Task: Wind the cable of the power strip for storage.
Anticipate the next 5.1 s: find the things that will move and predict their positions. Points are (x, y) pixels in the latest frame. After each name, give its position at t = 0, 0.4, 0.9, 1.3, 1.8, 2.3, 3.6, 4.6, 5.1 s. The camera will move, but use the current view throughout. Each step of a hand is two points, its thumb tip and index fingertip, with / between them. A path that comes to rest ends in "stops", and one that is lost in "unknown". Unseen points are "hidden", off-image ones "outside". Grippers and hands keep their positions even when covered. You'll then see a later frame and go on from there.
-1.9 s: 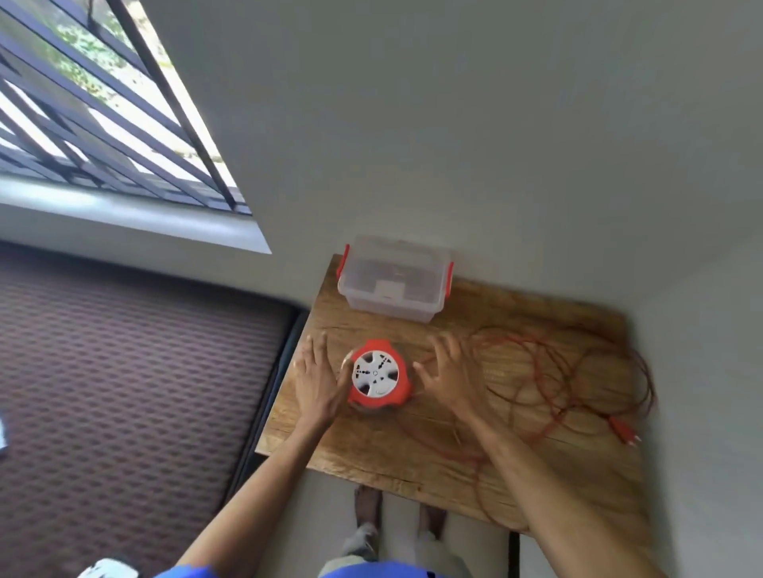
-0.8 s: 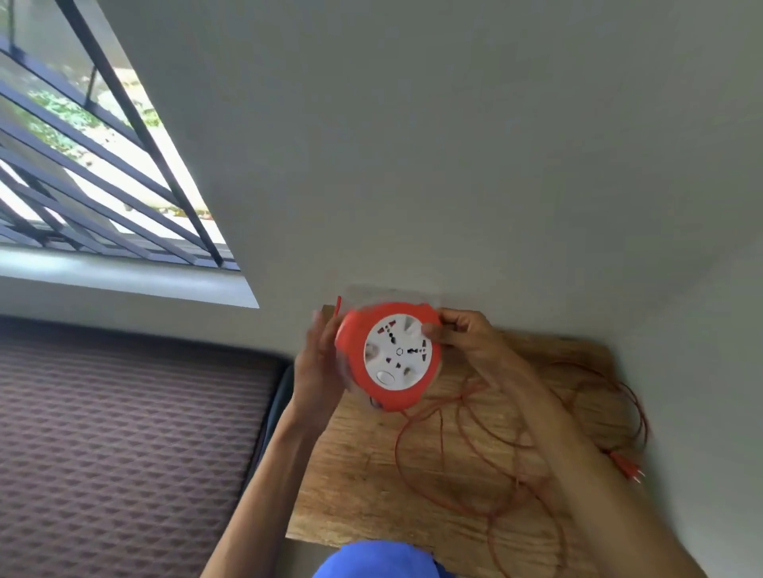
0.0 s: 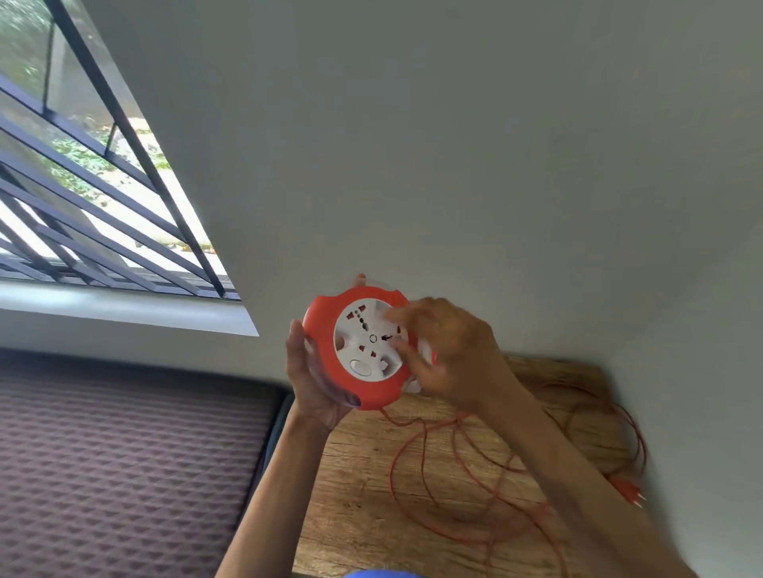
round red and white power strip reel with cable: (364, 346) (382, 354) (392, 338) (393, 345) (388, 328) (402, 332) (383, 315) (390, 332) (396, 338)
left hand: (335, 312)/(375, 298) (346, 311)/(382, 301) (370, 299)/(395, 285) (369, 300)/(398, 293) (358, 288)/(386, 279) (381, 293)/(399, 279) (356, 279)/(388, 272) (361, 287)/(405, 299) unknown
right hand: (393, 336)/(391, 310) (390, 373)/(363, 328) (402, 315)/(407, 328) (398, 364)/(379, 318) (396, 334)/(393, 313) (386, 305)/(411, 315) (397, 290)/(410, 304) (433, 324)/(395, 344) unknown

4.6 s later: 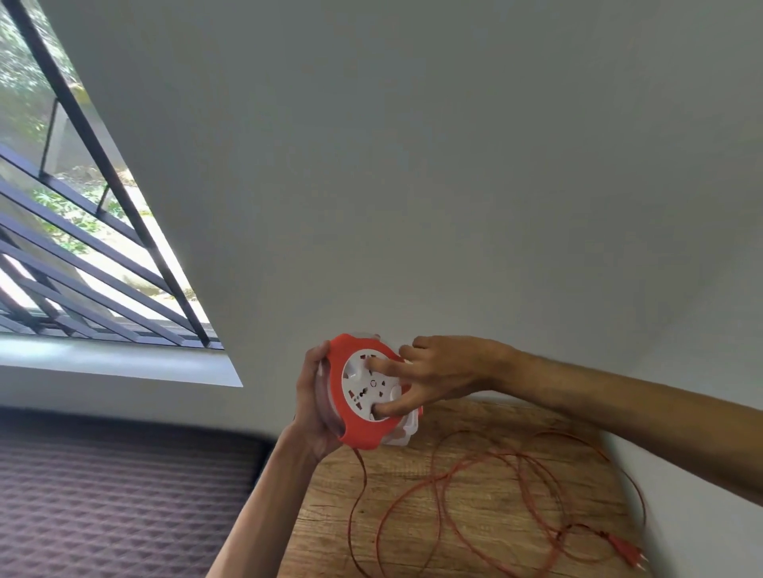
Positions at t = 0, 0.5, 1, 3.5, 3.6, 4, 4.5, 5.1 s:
round red and white power strip reel with cable: (367, 389) (373, 395) (380, 402) (373, 387) (375, 384) (376, 375) (376, 392) (364, 368)

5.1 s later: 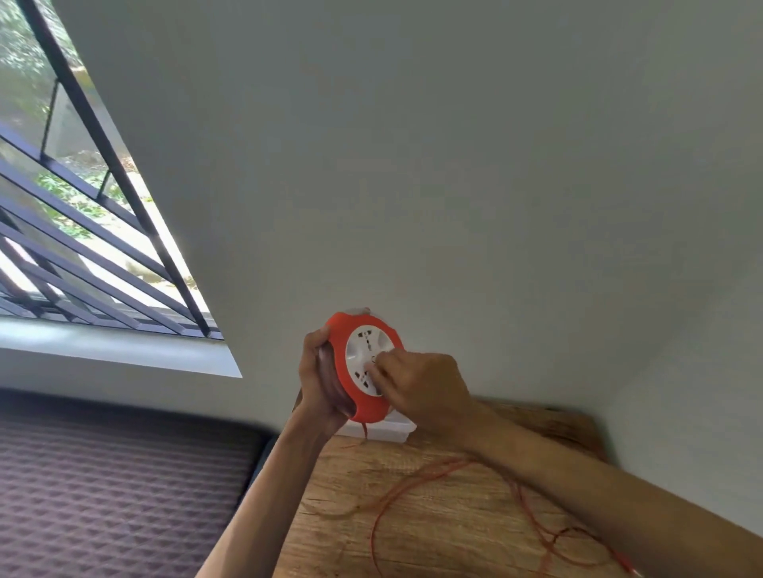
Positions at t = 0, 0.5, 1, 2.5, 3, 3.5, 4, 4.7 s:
round red and white power strip reel with cable: (365, 366) (368, 381) (365, 383) (377, 392) (379, 383) (369, 372) (373, 385) (377, 391)
left hand: (340, 326)/(375, 323) (343, 334)/(389, 342) (341, 334)/(385, 343) (347, 345)/(397, 357) (354, 333)/(393, 336) (344, 328)/(387, 333) (346, 337)/(396, 350) (355, 342)/(401, 359)
right hand: (368, 369)/(382, 367) (387, 396)/(366, 404) (401, 387)/(368, 398) (392, 407)/(360, 388) (361, 378)/(398, 355) (379, 403)/(382, 388) (380, 406)/(346, 385) (390, 422)/(363, 399)

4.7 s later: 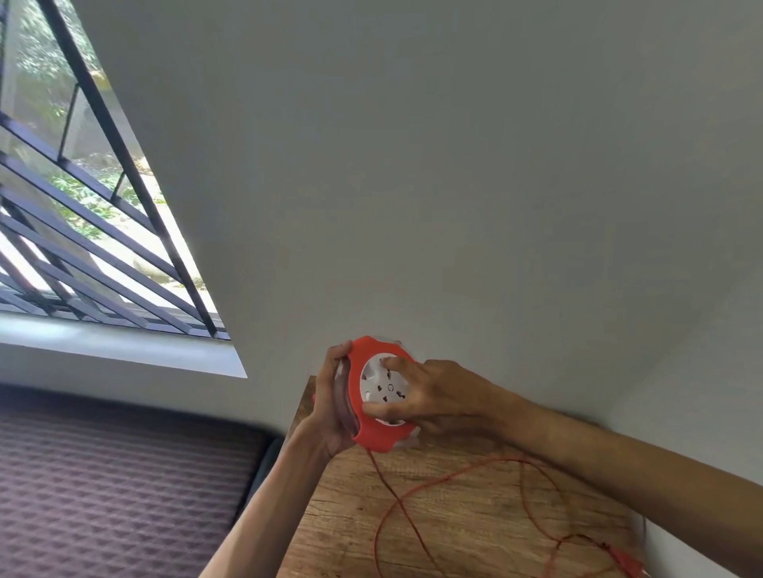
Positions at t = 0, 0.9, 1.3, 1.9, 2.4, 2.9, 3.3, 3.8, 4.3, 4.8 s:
round red and white power strip reel with cable: (381, 392) (370, 377) (381, 393) (381, 388) (379, 377) (371, 378) (375, 381) (387, 376) (380, 380) (393, 387)
left hand: (361, 343)/(405, 361) (342, 332)/(385, 339) (362, 342)/(401, 361) (360, 338)/(401, 355) (360, 334)/(393, 341) (343, 333)/(393, 342) (351, 335)/(399, 349) (370, 332)/(400, 338) (361, 332)/(400, 344) (376, 338)/(410, 346)
right hand: (394, 422)/(368, 399) (401, 410)/(380, 389) (418, 400)/(383, 407) (400, 414)/(370, 392) (381, 388)/(388, 389) (399, 404)/(376, 384) (382, 397)/(372, 359) (387, 344)/(407, 368) (397, 402)/(379, 375) (382, 397)/(396, 357)

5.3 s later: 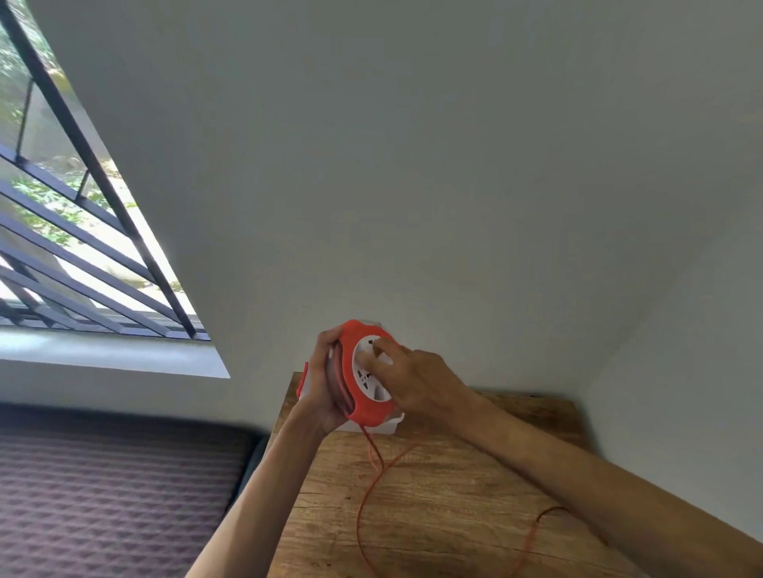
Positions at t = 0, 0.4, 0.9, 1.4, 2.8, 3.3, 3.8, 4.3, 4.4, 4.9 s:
round red and white power strip reel with cable: (367, 372) (379, 381) (374, 367) (369, 378) (378, 372) (372, 371) (367, 366) (372, 375) (371, 377) (370, 362)
left hand: (347, 326)/(382, 338) (362, 336)/(401, 344) (355, 329)/(384, 329) (350, 331)/(386, 341) (365, 332)/(398, 340) (356, 332)/(388, 337) (339, 324)/(368, 330) (354, 332)/(390, 339) (353, 336)/(389, 342) (347, 325)/(379, 324)
right hand: (372, 395)/(364, 353) (382, 400)/(371, 357) (386, 341)/(386, 378) (370, 395)/(364, 348) (365, 370)/(384, 350) (378, 370)/(387, 352) (376, 382)/(373, 342) (363, 380)/(374, 334) (361, 376)/(379, 345) (378, 351)/(389, 363)

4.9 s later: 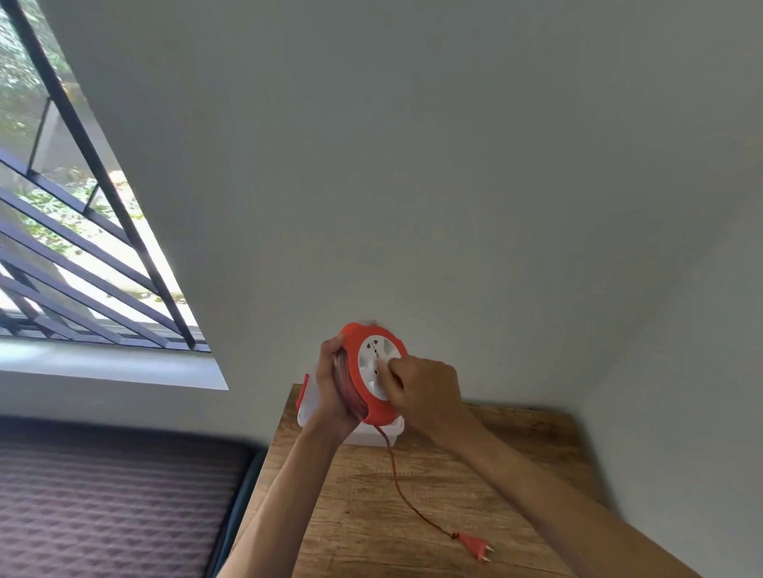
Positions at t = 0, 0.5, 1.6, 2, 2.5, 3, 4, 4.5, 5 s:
round red and white power strip reel with cable: (372, 373) (373, 381) (370, 387) (374, 394) (376, 393) (389, 401) (385, 407) (373, 398) (379, 399)
left hand: (350, 336)/(380, 335) (348, 337)/(380, 347) (344, 347)/(381, 354) (343, 351)/(387, 365) (346, 356)/(386, 362) (374, 357)/(403, 362) (360, 362)/(399, 368) (346, 358)/(388, 368) (357, 356)/(396, 366)
right hand: (380, 362)/(391, 375) (384, 397)/(362, 363) (384, 401)/(376, 367) (386, 406)/(372, 381) (380, 408)/(373, 371) (401, 364)/(409, 410) (390, 423)/(380, 368) (380, 407)/(382, 373) (376, 409)/(376, 371)

